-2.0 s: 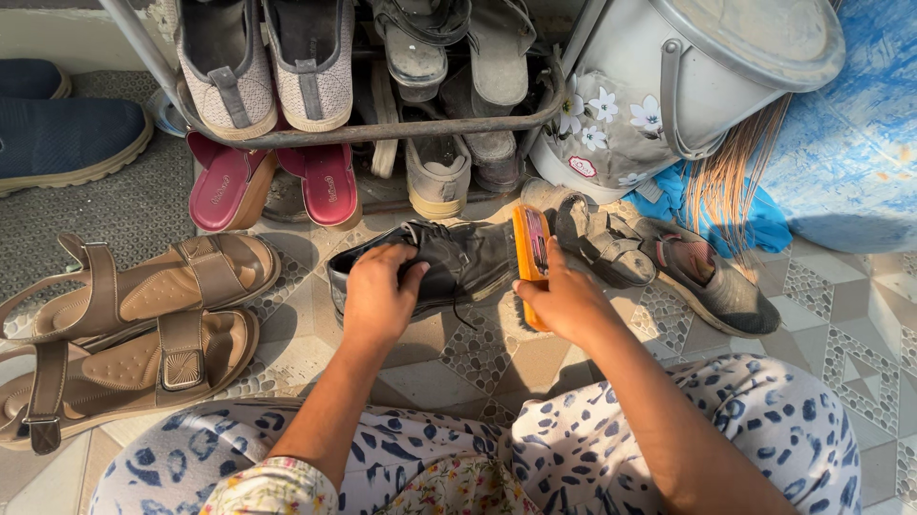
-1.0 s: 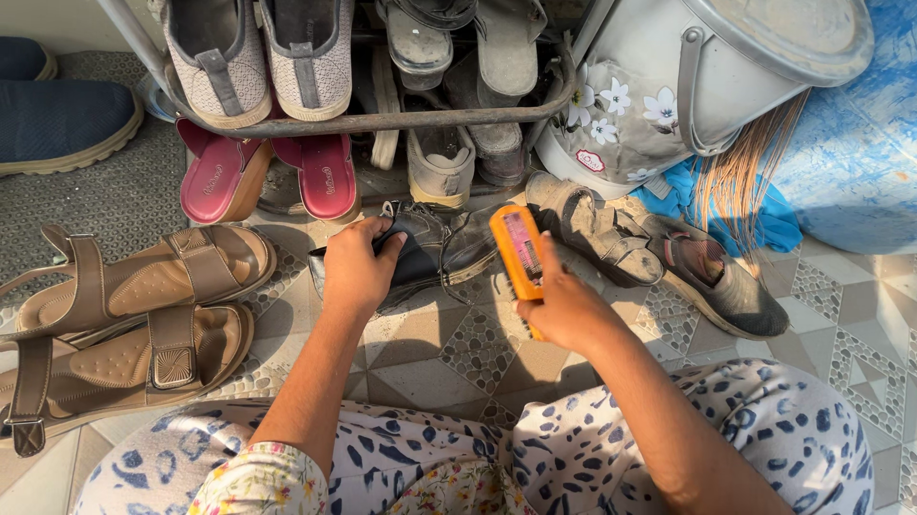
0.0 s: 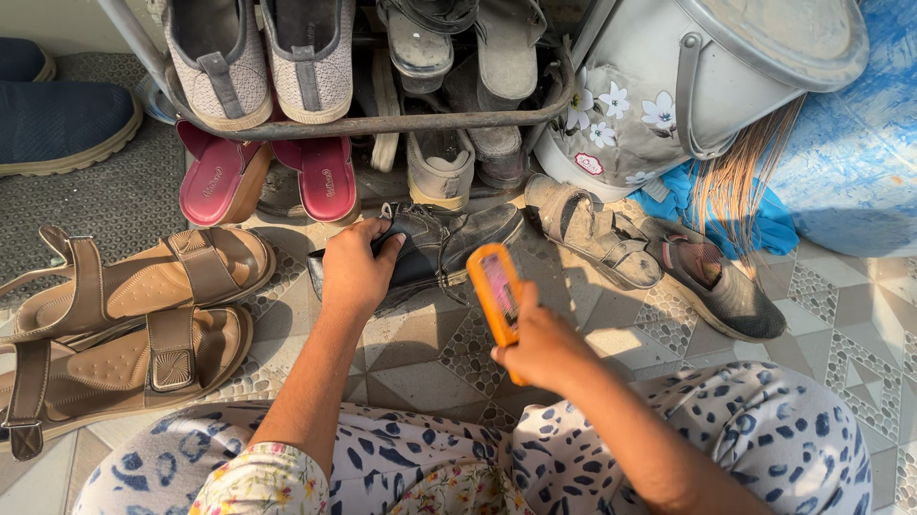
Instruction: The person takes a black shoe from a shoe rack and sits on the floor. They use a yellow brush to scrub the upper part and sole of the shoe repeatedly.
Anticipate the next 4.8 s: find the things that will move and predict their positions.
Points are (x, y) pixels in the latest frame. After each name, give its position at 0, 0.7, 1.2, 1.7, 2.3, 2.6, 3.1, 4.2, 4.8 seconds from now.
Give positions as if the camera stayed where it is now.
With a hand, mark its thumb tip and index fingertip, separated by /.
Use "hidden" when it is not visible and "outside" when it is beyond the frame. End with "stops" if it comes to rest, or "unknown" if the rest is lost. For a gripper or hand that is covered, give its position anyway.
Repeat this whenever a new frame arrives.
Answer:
yellow-orange shoe brush: (502, 306) (472, 321) (470, 316) (490, 268) (475, 265) (458, 262) (442, 265) (457, 252) (492, 240)
left hand: (400, 238)/(389, 228) (397, 237)/(385, 227) (398, 238)/(386, 228) (400, 240)/(389, 230) (397, 223)/(391, 232) (396, 221)/(390, 236) (390, 218)/(387, 226) (403, 224)/(392, 238) (408, 228)/(393, 238)
right hand: (500, 346)/(526, 295) (487, 366)/(503, 298) (489, 359)/(504, 291) (486, 315)/(523, 245) (468, 314)/(510, 242) (463, 311)/(497, 242) (455, 322)/(483, 240) (454, 307)/(489, 237) (477, 285)/(523, 230)

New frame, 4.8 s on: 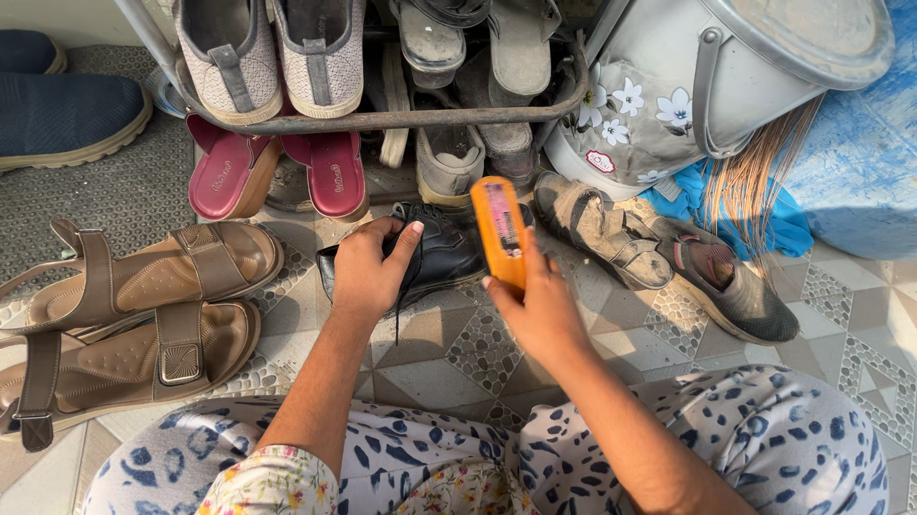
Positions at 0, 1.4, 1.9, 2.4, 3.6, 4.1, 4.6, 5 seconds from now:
yellow-orange shoe brush: (502, 237) (474, 239) (459, 244) (445, 256) (473, 240) (451, 254) (466, 250) (460, 247)
right hand: (486, 282)/(533, 227) (474, 287)/(505, 233) (464, 301)/(492, 234) (446, 315)/(472, 241) (469, 289)/(502, 233) (457, 310)/(484, 241) (464, 301)/(496, 237) (470, 307)/(491, 235)

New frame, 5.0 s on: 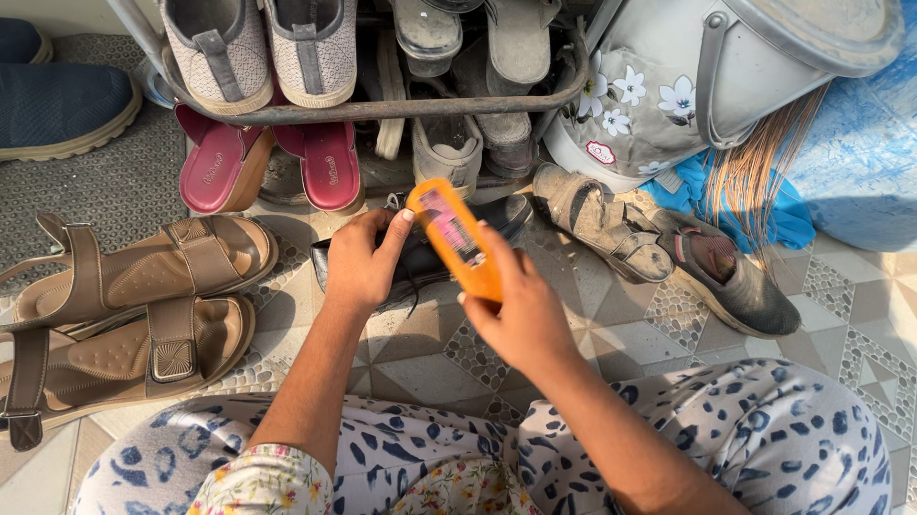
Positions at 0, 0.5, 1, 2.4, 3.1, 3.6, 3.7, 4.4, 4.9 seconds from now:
black lace-up shoe: (420, 246) (422, 246) (421, 244) (423, 245) (420, 244) (423, 247) (420, 247) (417, 251) (471, 264)
yellow-orange shoe brush: (457, 240) (438, 259) (490, 234) (463, 233) (440, 241) (469, 239) (448, 251) (441, 251) (480, 241)
left hand: (409, 212)/(393, 234) (409, 211)/(396, 230) (413, 213)/(400, 236) (405, 210)/(396, 226) (403, 207)/(392, 234) (405, 210)/(391, 241) (402, 209)/(394, 234) (373, 237)/(356, 238) (424, 260)/(420, 252)
right hand: (468, 301)/(489, 229) (441, 318)/(468, 238) (482, 289)/(523, 229) (463, 291)/(494, 217) (450, 302)/(473, 222) (460, 295)/(502, 227) (442, 312)/(478, 235) (447, 314)/(467, 227) (481, 284)/(509, 220)

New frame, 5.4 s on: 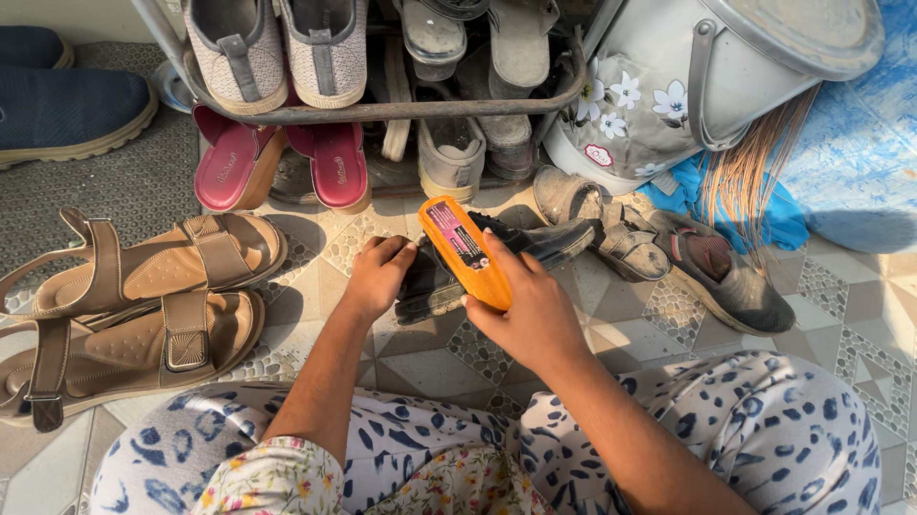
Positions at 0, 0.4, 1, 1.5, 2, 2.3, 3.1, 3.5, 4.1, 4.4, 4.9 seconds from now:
yellow-orange shoe brush: (467, 253) (469, 259) (542, 242) (455, 296) (539, 254) (515, 258) (511, 256) (468, 279) (488, 267) (460, 284) (511, 255)
left hand: (409, 246)/(411, 247) (403, 255)/(408, 253) (410, 261)/(402, 244) (392, 245)/(400, 242) (404, 258)/(399, 245) (400, 251)/(398, 245) (386, 233)/(383, 239) (382, 231)/(380, 240) (386, 229)/(386, 240) (386, 229)/(385, 239) (410, 258)/(399, 241)
right hand: (470, 301)/(494, 227) (471, 308)/(495, 235) (539, 289)/(570, 235) (466, 353)/(490, 278) (542, 304)/(575, 252) (511, 309)/(543, 249) (508, 300)/(543, 243) (478, 326)/(501, 260) (486, 318)/(519, 258) (467, 333)/(493, 268) (501, 300)/(541, 240)

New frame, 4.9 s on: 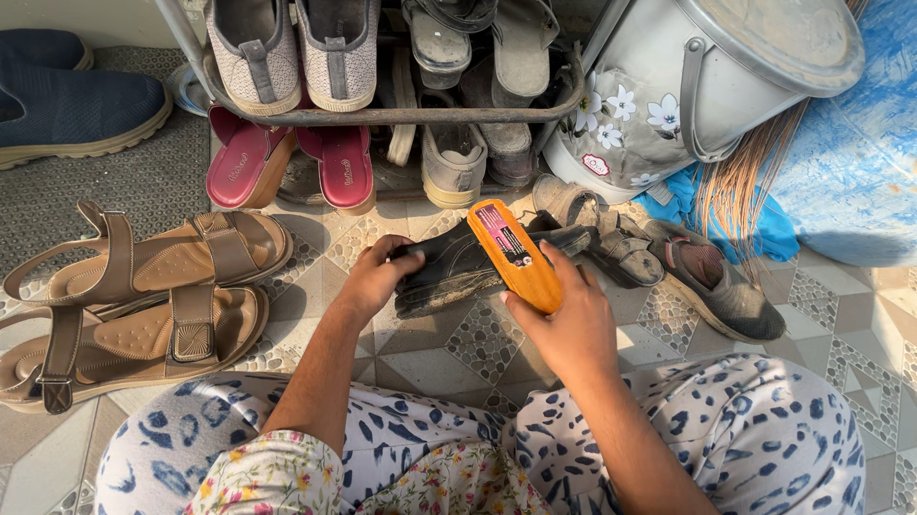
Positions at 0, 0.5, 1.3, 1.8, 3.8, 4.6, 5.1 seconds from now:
yellow-orange shoe brush: (514, 256) (487, 265) (474, 252) (476, 254) (480, 255) (470, 262) (510, 245)
left hand: (417, 259)/(406, 243) (430, 297)/(412, 240) (430, 292)/(398, 224) (435, 367)/(402, 362) unknown
right hand: (504, 299)/(544, 242) (497, 315)/(509, 239) (492, 299)/(498, 229) (493, 301)/(500, 229) (494, 306)/(506, 234) (488, 312)/(492, 238) (524, 292)/(535, 228)

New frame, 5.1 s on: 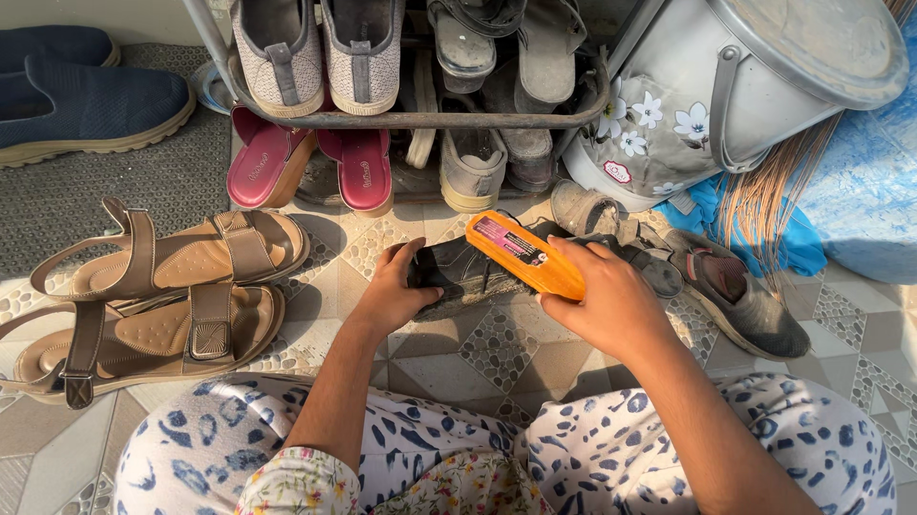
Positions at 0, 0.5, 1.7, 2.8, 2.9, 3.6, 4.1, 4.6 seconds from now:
yellow-orange shoe brush: (526, 255) (504, 241) (520, 239) (462, 289) (464, 287) (478, 280) (541, 247) (469, 283)
right hand: (539, 302)/(551, 238) (546, 265)/(530, 244) (557, 250)/(549, 243) (477, 338)/(496, 267) (477, 334)/(498, 263) (485, 328)/(514, 273) (540, 289)/(570, 248) (484, 331)/(509, 270)

